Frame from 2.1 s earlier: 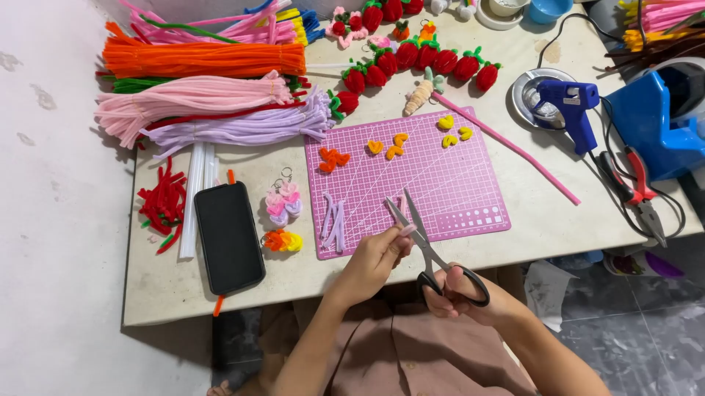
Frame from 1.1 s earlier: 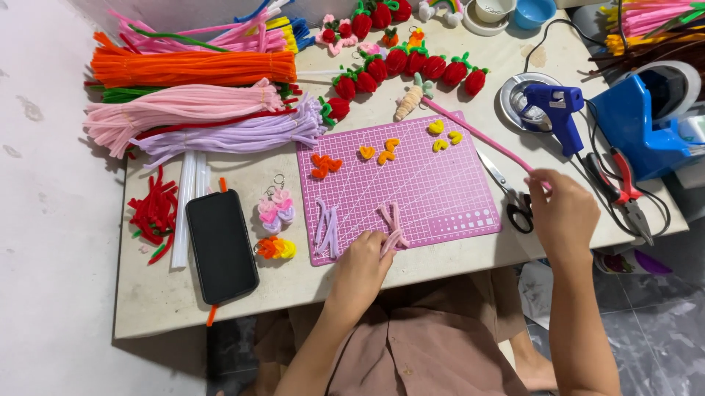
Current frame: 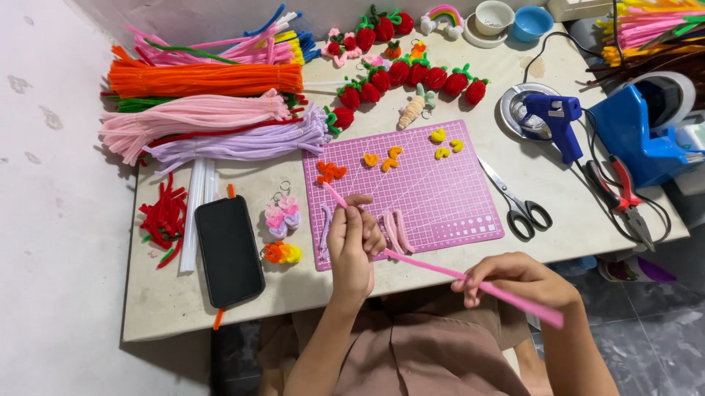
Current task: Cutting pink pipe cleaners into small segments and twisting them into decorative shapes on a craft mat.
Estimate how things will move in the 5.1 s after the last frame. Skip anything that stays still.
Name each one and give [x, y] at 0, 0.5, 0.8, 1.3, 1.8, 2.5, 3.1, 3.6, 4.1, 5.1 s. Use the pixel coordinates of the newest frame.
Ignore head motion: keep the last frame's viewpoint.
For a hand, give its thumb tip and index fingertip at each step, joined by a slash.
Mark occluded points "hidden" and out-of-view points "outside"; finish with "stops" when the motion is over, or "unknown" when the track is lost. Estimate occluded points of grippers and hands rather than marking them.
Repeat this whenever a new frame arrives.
black-handled scissors: [511, 198] [511, 198] [511, 198] [511, 198] [511, 198] [513, 200] [485, 296] [458, 267] [462, 254] [498, 255]
hot pink pipe cleaner: [438, 270] [411, 254] [401, 245] [373, 240] [377, 239] [399, 231] [405, 223] [432, 245] [441, 244] [393, 232]
left hand: [349, 209]/[368, 199] [393, 231]/[414, 222] [389, 229]/[404, 224] [350, 235]/[352, 230] [332, 238]/[285, 224] [392, 249]/[398, 244] [402, 241]/[413, 230] [417, 256]/[425, 249] [422, 262]/[435, 254] [382, 229]/[389, 219]
right hand: [486, 283]/[464, 290] [408, 248]/[404, 251] [399, 250]/[398, 244] [399, 266]/[405, 234] [439, 245]/[420, 230] [523, 226]/[546, 237] [546, 365]/[457, 335] [526, 316]/[447, 323] [506, 297]/[464, 312] [445, 284]/[453, 255]

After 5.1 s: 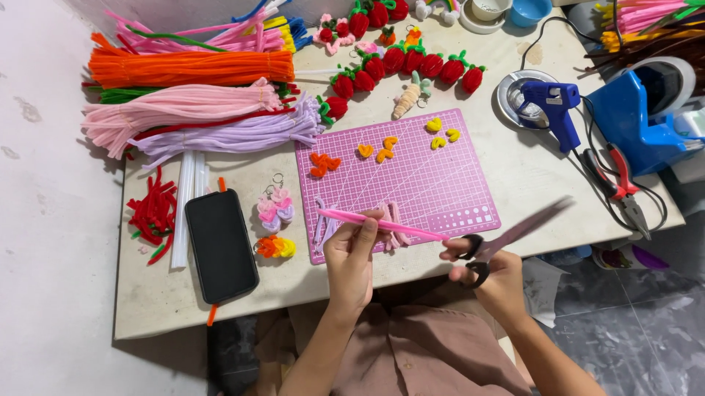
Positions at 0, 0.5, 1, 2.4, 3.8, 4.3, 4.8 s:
black-handled scissors: [492, 246] [513, 235] [426, 233] [506, 214] [423, 254] [416, 251] [437, 241]
hot pink pipe cleaner: [386, 224] [408, 247] [403, 265] [401, 219] [367, 223] [392, 231] [415, 241]
left hand: [374, 222]/[382, 211] [400, 241]/[408, 240] [393, 276]/[390, 291] [397, 236]/[395, 206] [366, 208]/[379, 222] [387, 219]/[393, 227] [407, 244]/[408, 247]
right hand: [440, 276]/[448, 247] [446, 243]/[456, 235] [402, 267]/[404, 258] [426, 219]/[433, 211] [458, 291]/[410, 296] [457, 275]/[409, 298] [451, 259]/[441, 290]

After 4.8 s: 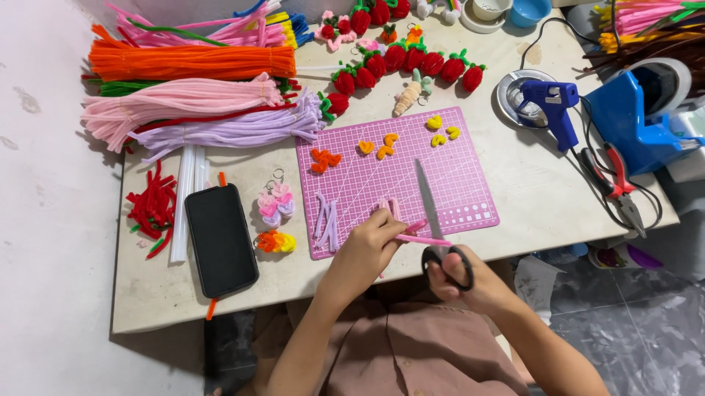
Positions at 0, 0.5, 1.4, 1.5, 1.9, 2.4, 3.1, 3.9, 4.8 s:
black-handled scissors: [437, 234] [547, 213] [526, 222] [523, 211] [509, 192] [510, 186] [496, 207] [413, 251] [519, 160]
hot pink pipe cleaner: [415, 234] [444, 201] [434, 208] [437, 206] [435, 214] [434, 215] [408, 229] [392, 218] [435, 183]
left hand: [407, 237]/[409, 240] [449, 205]/[439, 180] [414, 194]/[428, 200] [423, 204]/[433, 209] [425, 220]/[433, 221] [438, 245]/[421, 214] [432, 252]/[420, 196] [385, 237]/[398, 212] [429, 201]/[421, 176]
right hand: [451, 252]/[440, 283] [533, 234]/[505, 241] [445, 204]/[451, 201] [448, 199]/[453, 196] [439, 200]/[445, 195] [440, 196]/[444, 195] [430, 209]/[428, 206] [444, 278]/[413, 300] [490, 182]/[498, 206]

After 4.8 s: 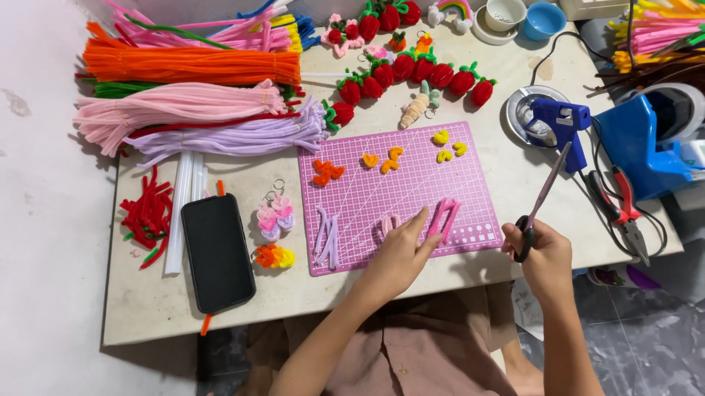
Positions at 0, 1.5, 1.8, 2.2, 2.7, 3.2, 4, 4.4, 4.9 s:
black-handled scissors: [534, 211] [511, 183] [508, 175] [513, 162] stops
hot pink pipe cleaner: [443, 220] [443, 220] [443, 220] [443, 220] [452, 198] [453, 180] stops
short light pink pipe cleaner piece: hidden hidden hidden hidden hidden [399, 209] [399, 197] [400, 201] [399, 194]
right hand: [501, 220]/[507, 243] [514, 224]/[522, 220] [511, 212]/[519, 209] [537, 203]/[550, 198] [453, 199]/[462, 201] [408, 213]/[413, 214] [415, 202]/[409, 200] [402, 201]/[402, 197] [418, 196]/[417, 191]

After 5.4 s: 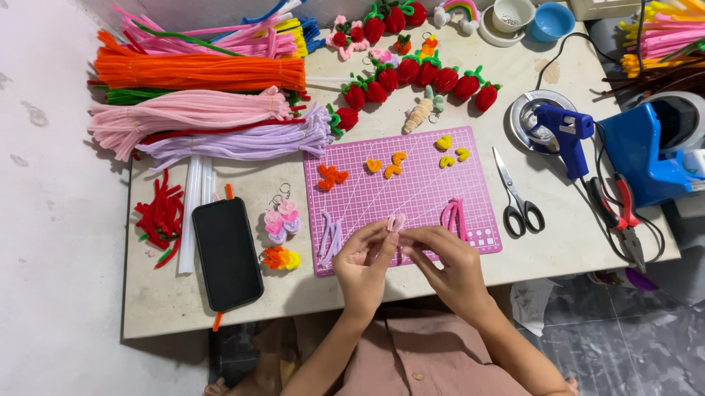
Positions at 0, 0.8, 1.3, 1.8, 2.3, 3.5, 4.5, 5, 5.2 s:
short light pink pipe cleaner piece: [394, 224] [403, 229] [395, 236] [397, 237] [399, 239] [402, 235] [402, 252] [394, 244] [398, 234]
left hand: [399, 235]/[390, 222] [394, 245]/[382, 216] [397, 239]/[398, 235] [397, 238]/[394, 240] [403, 245]/[396, 247] [402, 234]/[401, 234] [403, 254]/[406, 251] [400, 248]/[401, 244] [404, 242]/[403, 233]
right hand: [401, 246]/[399, 235] [412, 230]/[421, 218] [413, 232]/[419, 228] [410, 235]/[404, 233] [410, 241]/[404, 234] [404, 241]/[422, 238] [412, 250]/[431, 244] [404, 258]/[415, 242] [406, 245]/[408, 232]

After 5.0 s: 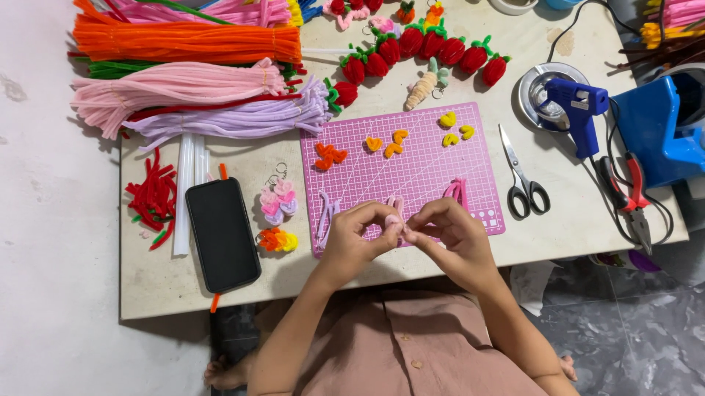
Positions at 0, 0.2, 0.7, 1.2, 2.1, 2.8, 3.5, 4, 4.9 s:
short light pink pipe cleaner piece: [395, 223] [399, 213] [402, 215] [397, 210] [397, 211] [401, 212] [409, 203] stops
short light pink pipe cleaner piece: hidden hidden hidden hidden hidden hidden [386, 218] [389, 216] [412, 208]
left hand: [401, 227]/[403, 224] [406, 221]/[405, 212] [405, 217]/[399, 207] [396, 211]/[385, 204] [396, 214]/[372, 206] [396, 208]/[400, 203] [390, 226]/[386, 212] [392, 226]/[385, 209] [403, 222]/[391, 198]
right hand: [405, 238]/[417, 221] [408, 224]/[410, 212] [408, 221]/[401, 213] [410, 218]/[407, 211] [405, 218]/[403, 204] [402, 212]/[400, 206] [427, 201]/[427, 199] [400, 209]/[402, 188] [429, 200]/[437, 194]

